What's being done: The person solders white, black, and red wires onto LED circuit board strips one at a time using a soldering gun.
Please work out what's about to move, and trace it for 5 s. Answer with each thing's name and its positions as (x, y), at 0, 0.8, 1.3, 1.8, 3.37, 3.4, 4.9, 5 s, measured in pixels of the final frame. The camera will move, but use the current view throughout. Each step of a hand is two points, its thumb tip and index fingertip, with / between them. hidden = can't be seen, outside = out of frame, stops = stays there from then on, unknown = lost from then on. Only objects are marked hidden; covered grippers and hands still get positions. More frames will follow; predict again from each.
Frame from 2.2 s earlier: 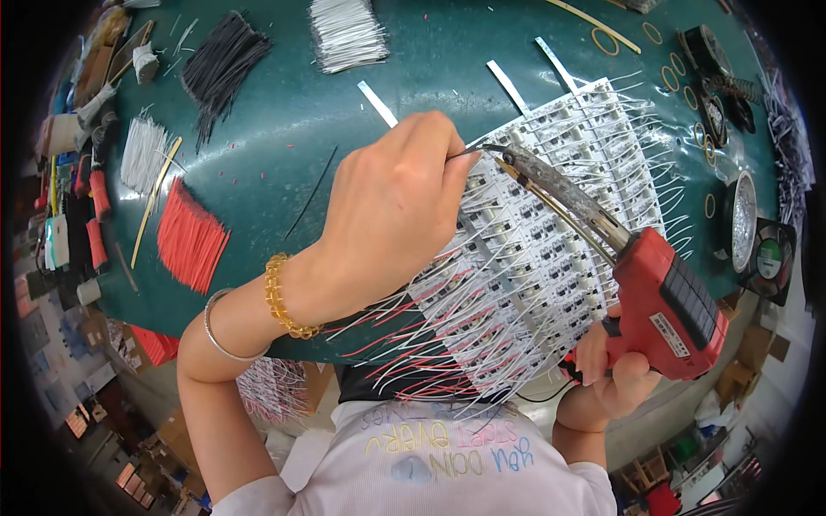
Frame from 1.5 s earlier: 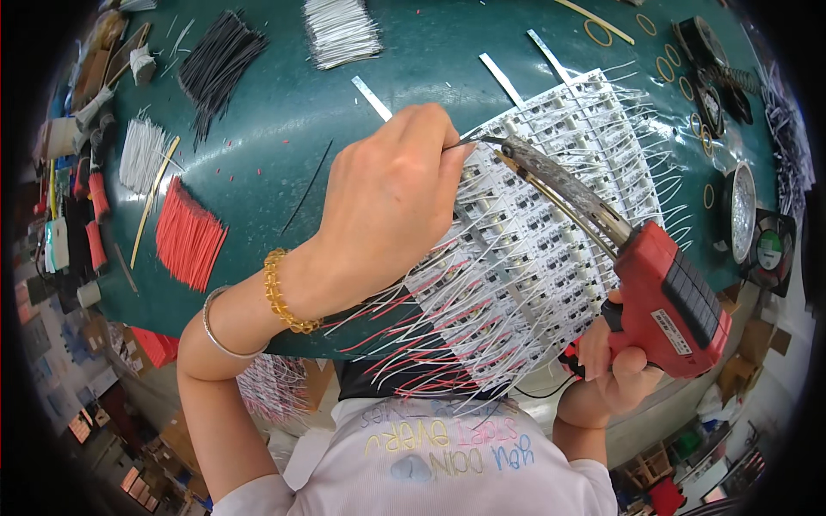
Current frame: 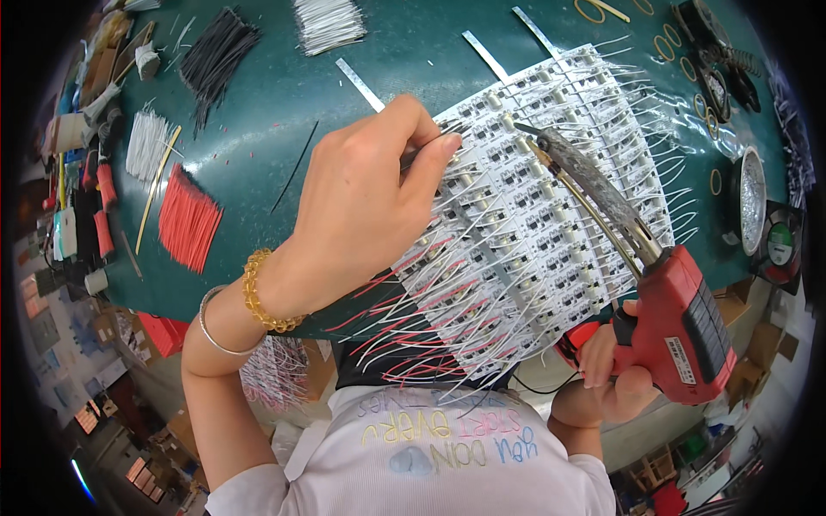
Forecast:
red soldering gun: (661, 281) (638, 269) (661, 279) (650, 304) (638, 324) (638, 322) (645, 325) (651, 327)
small bunch of black wires: (436, 138) (440, 147) (437, 146) (464, 171) (476, 192) (477, 192) (483, 160) (485, 171)
left hand: (445, 146)/(423, 150) (448, 150)/(427, 153) (442, 149)/(426, 150) (466, 176)/(447, 182) (477, 198)/(463, 207) (478, 199)/(462, 207) (462, 176)/(454, 175) (456, 181)/(454, 177)
right hand: (640, 388)/(630, 291) (609, 367)/(629, 292) (640, 376)/(630, 293) (627, 397)/(621, 313) (620, 409)/(609, 329) (619, 406)/(606, 329) (621, 407)/(617, 319) (627, 410)/(623, 321)

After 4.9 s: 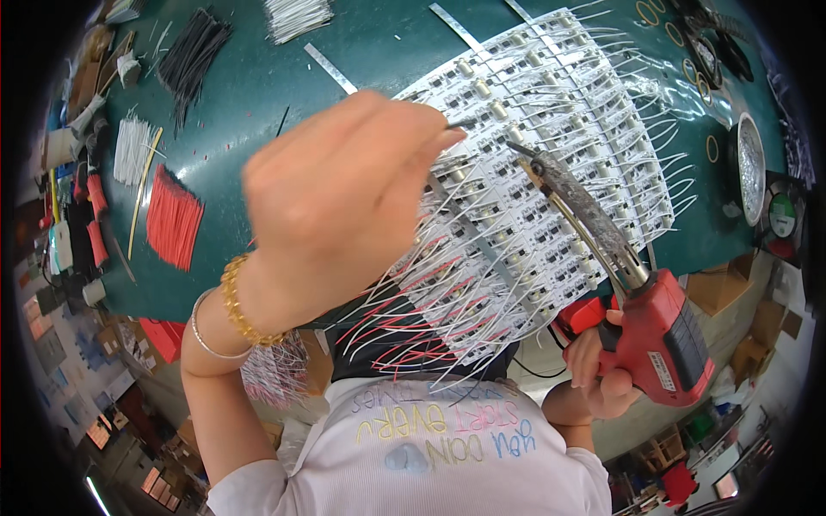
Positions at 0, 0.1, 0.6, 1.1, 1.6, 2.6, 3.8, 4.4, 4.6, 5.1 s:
red soldering gun: (648, 299) (654, 302) (639, 320) (634, 320) (648, 312) (646, 334) (662, 324) (650, 346) stops
small bunch of black wires: (456, 125) (457, 136) (481, 179) (486, 176) (475, 174) (503, 202) (482, 216) (495, 233) stops
left hand: (435, 145)/(426, 143) (427, 149)/(423, 144) (472, 188)/(456, 200) (475, 184)/(461, 200) (466, 179)/(452, 190) (485, 209)/(466, 215) (451, 224)/(450, 220) (495, 231)/(492, 238) stops
right hand: (626, 389)/(617, 295) (633, 392)/(623, 296) (616, 406)/(604, 319) (612, 395)/(612, 332) (627, 397)/(613, 313) (623, 409)/(612, 340) (646, 407)/(619, 326) (633, 421)/(614, 345) (633, 419)/(610, 347) (617, 428)/(604, 353)

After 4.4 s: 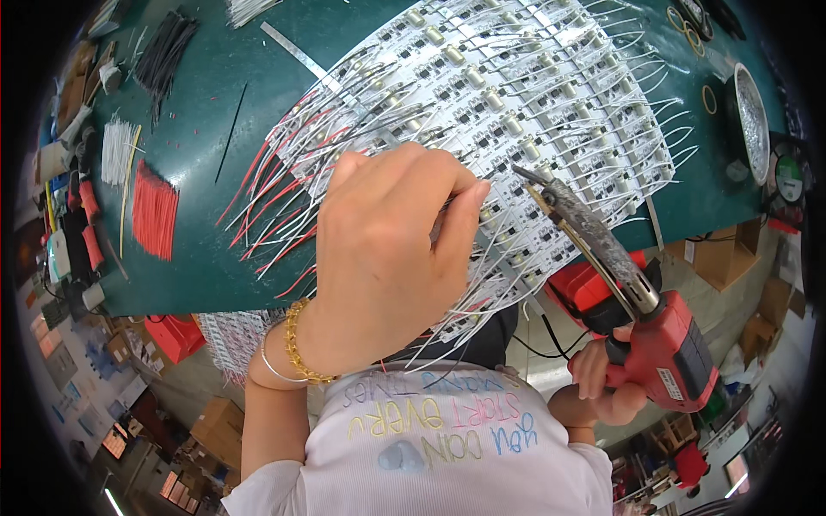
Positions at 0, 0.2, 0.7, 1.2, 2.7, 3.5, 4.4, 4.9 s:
red soldering gun: (657, 319) (651, 317) (654, 322) (643, 311) (773, 324) (714, 270) (681, 343) (653, 337)
small bunch of black wires: (465, 191) (461, 192) (463, 195) (462, 194) (300, 197) (389, 230) (498, 204) (496, 210)
left hand: (465, 190)/(460, 196) (465, 188)/(460, 193) (464, 185)/(458, 196) (464, 186)/(457, 196) (290, 198)/(287, 190) (381, 227)/(373, 225) (474, 213)/(476, 216) (471, 215)/(477, 221)
right hand: (640, 406)/(616, 319) (639, 404)/(612, 321) (621, 413)/(605, 328) (615, 397)/(600, 321) (753, 313)/(756, 276) (715, 312)/(695, 293) (667, 428)/(646, 338) (636, 426)/(610, 350)

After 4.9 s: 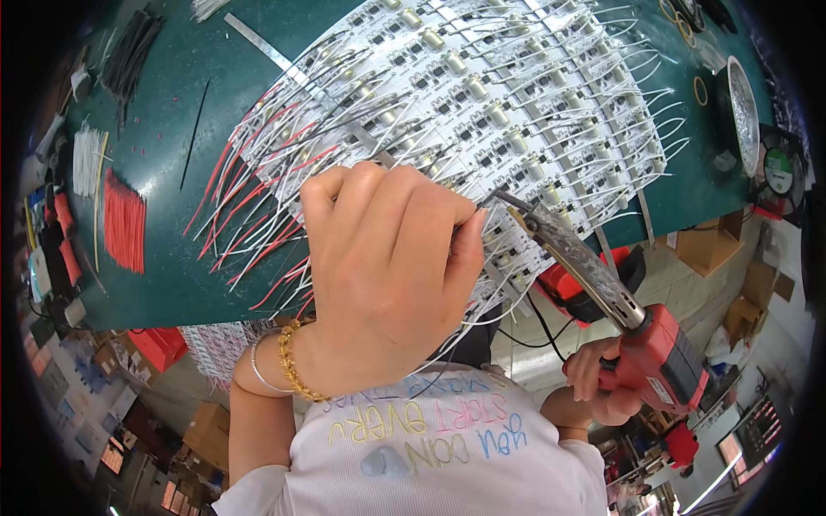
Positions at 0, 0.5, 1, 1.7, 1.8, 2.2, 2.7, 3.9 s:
red soldering gun: (644, 330) (651, 332) (657, 329) (649, 337) (646, 339) (637, 341) (659, 334) (637, 369)
small bunch of black wires: (480, 206) (483, 207) (478, 208) (499, 232) (501, 229) (504, 225) hidden hidden
left hand: (453, 212)/(461, 219) (460, 212)/(464, 220) (460, 213)/(461, 222) (475, 233)/(482, 244) (477, 230)/(483, 245) (479, 229)/(481, 248) (469, 233)/(475, 243) (480, 260)/(497, 258)
right hand: (630, 421)/(600, 344) (637, 414)/(610, 330) (634, 411)/(611, 324) (637, 413)/(608, 344) (632, 415)/(604, 350) (618, 410)/(597, 353) (631, 415)/(615, 332) (617, 433)/(607, 356)

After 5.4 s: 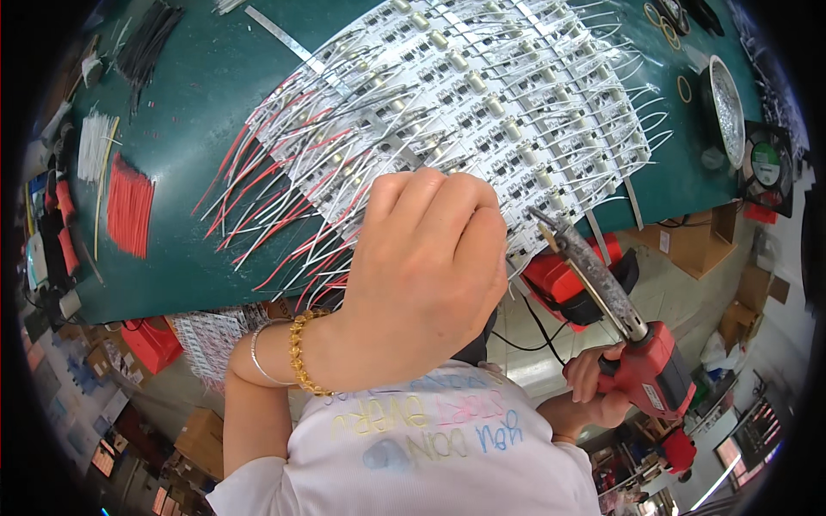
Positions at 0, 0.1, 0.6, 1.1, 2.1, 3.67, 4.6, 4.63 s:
red soldering gun: (643, 343) (641, 345) (644, 351) (679, 308) (667, 280) (636, 355) hidden hidden
right hand: (620, 411)/(607, 340) (617, 414)/(602, 349) (617, 414)/(606, 353) (643, 392)/(637, 307) (643, 346)/(632, 283) (613, 426)/(601, 347) (744, 367)/(775, 277) (749, 365)/(779, 276)

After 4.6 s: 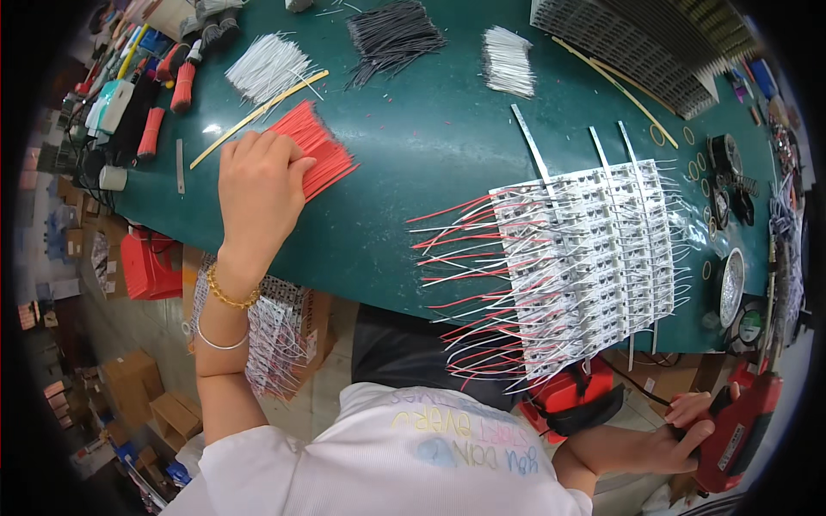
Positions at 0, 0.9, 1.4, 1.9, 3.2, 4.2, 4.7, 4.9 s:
red soldering gun: (751, 393) (722, 357) (680, 292) (663, 293) (668, 306) (660, 317) stops
small bunch of red wires: hidden (497, 156) (559, 172) (557, 174) (552, 175) (565, 193) stops
left hand: (306, 160)/(296, 153) (488, 163)/(478, 166) (563, 178)/(548, 176) (559, 180)/(542, 177) (560, 178)/(538, 175) (570, 198)/(553, 195) unknown
right hand: (710, 422)/(734, 384) (680, 384)/(698, 332) (670, 350)/(662, 303) (659, 354)/(645, 316) (655, 364)/(649, 320) (645, 378)/(639, 333) stops

